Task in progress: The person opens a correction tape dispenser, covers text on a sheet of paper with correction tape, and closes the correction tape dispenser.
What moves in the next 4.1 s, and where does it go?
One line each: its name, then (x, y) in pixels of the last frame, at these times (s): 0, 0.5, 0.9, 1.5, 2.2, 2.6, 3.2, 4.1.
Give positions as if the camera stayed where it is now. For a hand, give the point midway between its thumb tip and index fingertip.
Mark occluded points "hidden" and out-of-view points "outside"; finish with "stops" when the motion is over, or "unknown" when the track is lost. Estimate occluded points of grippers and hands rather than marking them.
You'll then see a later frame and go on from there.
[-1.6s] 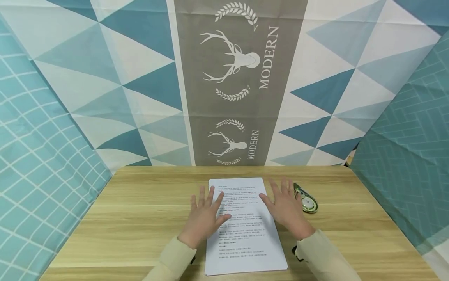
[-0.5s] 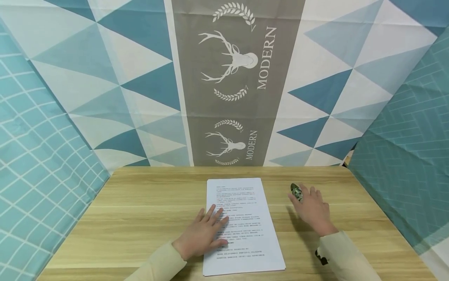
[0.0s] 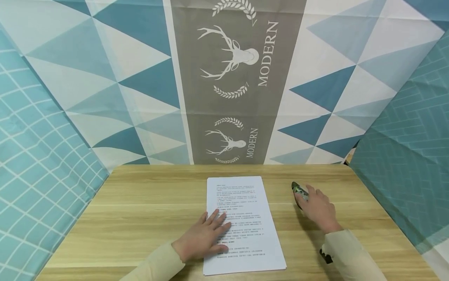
small dark dispenser cap: (295, 185) (295, 185) (295, 185) (294, 184) (294, 184) (293, 183) (289, 183) (282, 187)
right hand: (300, 192) (305, 193) (307, 197) (307, 202) (307, 201) (306, 197) (304, 194) (299, 194)

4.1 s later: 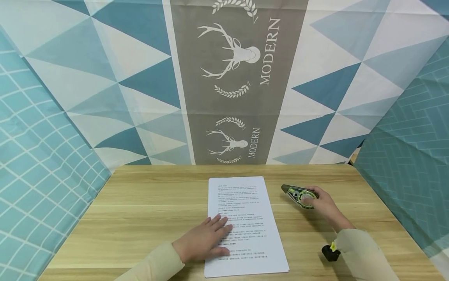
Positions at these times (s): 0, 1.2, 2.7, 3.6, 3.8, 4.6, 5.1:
green and black correction tape dispenser: (300, 197) (292, 199) (276, 204) (268, 206) (266, 206) (260, 207) (256, 208)
small dark dispenser cap: (285, 188) (275, 195) (259, 204) (251, 207) (248, 208) (241, 209) (238, 210)
left hand: (227, 242) (220, 223) (213, 212) (219, 213) (220, 213) (225, 214) (229, 215)
right hand: (302, 196) (290, 198) (275, 204) (266, 206) (263, 206) (256, 208) (254, 209)

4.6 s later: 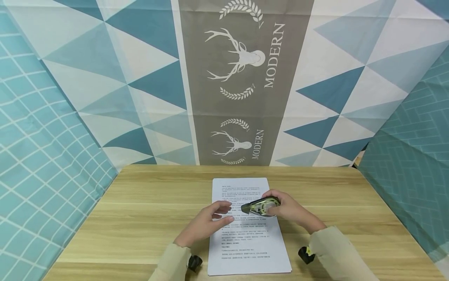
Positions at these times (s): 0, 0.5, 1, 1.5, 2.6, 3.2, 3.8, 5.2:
small dark dispenser cap: (245, 208) (242, 210) (240, 212) (237, 213) (235, 213) (230, 211) (219, 210) (187, 209)
left hand: (229, 213) (233, 214) (237, 214) (237, 216) (233, 215) (228, 213) (216, 212) (181, 211)
right hand: (260, 208) (257, 209) (254, 211) (252, 212) (250, 211) (252, 210) (255, 210) (261, 211)

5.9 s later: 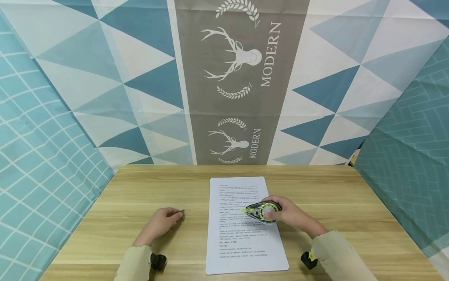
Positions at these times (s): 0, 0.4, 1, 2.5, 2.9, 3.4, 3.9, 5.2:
green and black correction tape dispenser: (263, 212) (263, 212) (263, 212) (268, 210) (269, 210) (271, 210) (273, 211) (267, 209)
left hand: (176, 216) (175, 215) (174, 217) (184, 206) (204, 212) (218, 224) (219, 232) (217, 236)
right hand: (258, 211) (258, 211) (259, 212) (263, 209) (265, 209) (265, 210) (267, 211) (262, 208)

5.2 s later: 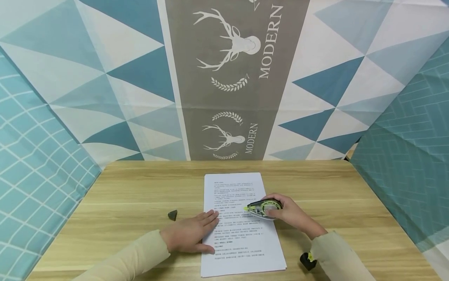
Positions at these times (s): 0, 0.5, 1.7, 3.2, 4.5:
green and black correction tape dispenser: (265, 208) (262, 205) (259, 203) (247, 203) (253, 202)
right hand: (259, 207) (257, 204) (252, 203) (240, 205) (246, 204)

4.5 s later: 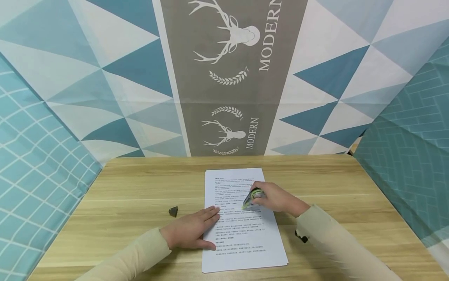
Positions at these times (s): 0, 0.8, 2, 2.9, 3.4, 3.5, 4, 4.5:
green and black correction tape dispenser: (253, 198) (263, 198) (273, 197) (259, 225) (249, 231) (248, 231) (236, 234) (230, 237)
right hand: (247, 200) (257, 200) (266, 199) (251, 226) (240, 235) (239, 235) (227, 237) (222, 238)

